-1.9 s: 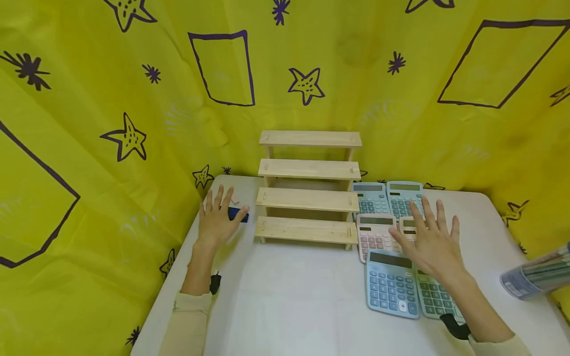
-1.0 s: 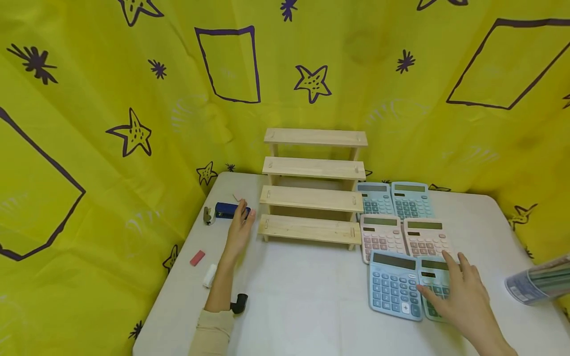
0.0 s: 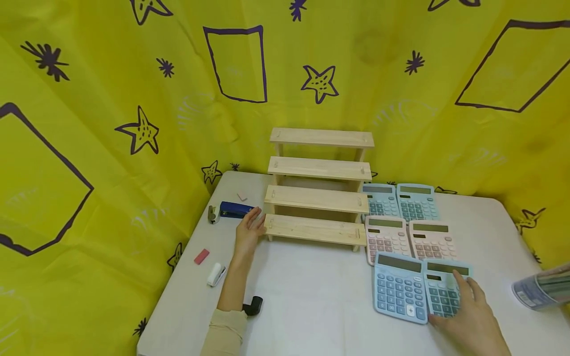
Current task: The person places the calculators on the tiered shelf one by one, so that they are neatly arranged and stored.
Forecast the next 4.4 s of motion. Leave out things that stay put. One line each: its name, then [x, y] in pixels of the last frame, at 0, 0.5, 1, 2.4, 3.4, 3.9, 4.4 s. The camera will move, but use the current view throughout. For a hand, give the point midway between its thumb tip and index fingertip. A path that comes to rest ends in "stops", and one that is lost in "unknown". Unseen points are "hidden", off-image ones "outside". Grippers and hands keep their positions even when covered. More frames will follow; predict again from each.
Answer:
light teal calculator: [449, 290] [451, 282] [420, 237] [298, 128] stops
right hand: [446, 297] [452, 286] [422, 240] [294, 130] [348, 189] [383, 262] [389, 285]

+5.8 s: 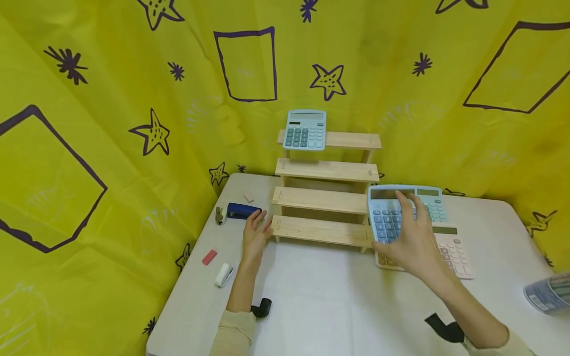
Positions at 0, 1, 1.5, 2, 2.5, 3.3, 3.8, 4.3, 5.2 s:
blue calculator: [392, 217] [349, 128] stops
pink calculator: [451, 252] [451, 252] [451, 252] [451, 252] [436, 246] [440, 245] [443, 243] [418, 221] [323, 180]
right hand: [390, 218] [344, 129] [371, 136] [405, 195] [432, 250] [446, 250] [452, 246] [425, 226] [329, 183]

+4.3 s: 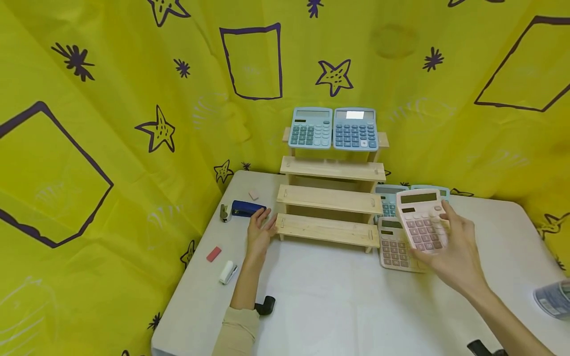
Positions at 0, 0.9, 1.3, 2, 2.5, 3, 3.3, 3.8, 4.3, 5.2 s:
pink calculator: [425, 222] [328, 178] [311, 171] stops
pink calculator: [398, 247] [398, 247] [398, 247] [398, 247] [398, 247] [403, 244] [402, 243] [403, 243] [413, 219] [358, 177]
right hand: [432, 227] [334, 182] [310, 172] [316, 173] [381, 206] [402, 244] [398, 248] [405, 247] [414, 224] [358, 182]

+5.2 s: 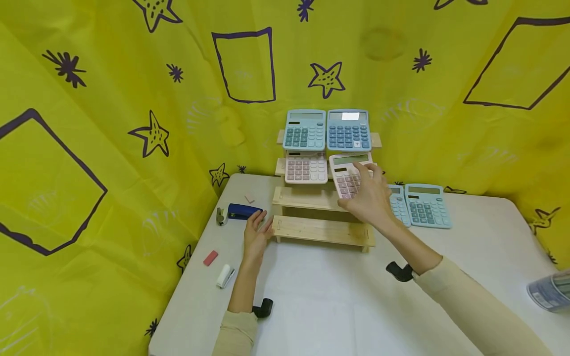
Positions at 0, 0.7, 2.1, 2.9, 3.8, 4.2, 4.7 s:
light teal calculator: [427, 206] [427, 206] [424, 204] [431, 208] [396, 217] [360, 219] [323, 209]
right hand: [352, 182] [344, 170] [430, 212] [438, 210] [407, 223] [367, 228] [328, 216]

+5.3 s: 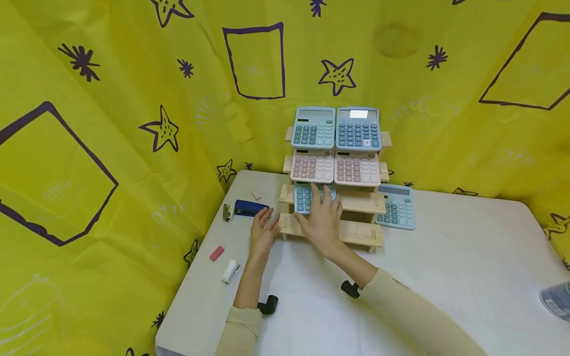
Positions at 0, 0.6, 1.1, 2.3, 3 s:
light teal calculator: [395, 207] [395, 207] [399, 204] [406, 205] [404, 221]
right hand: [307, 199] [330, 207] [403, 202] [403, 209] [400, 225]

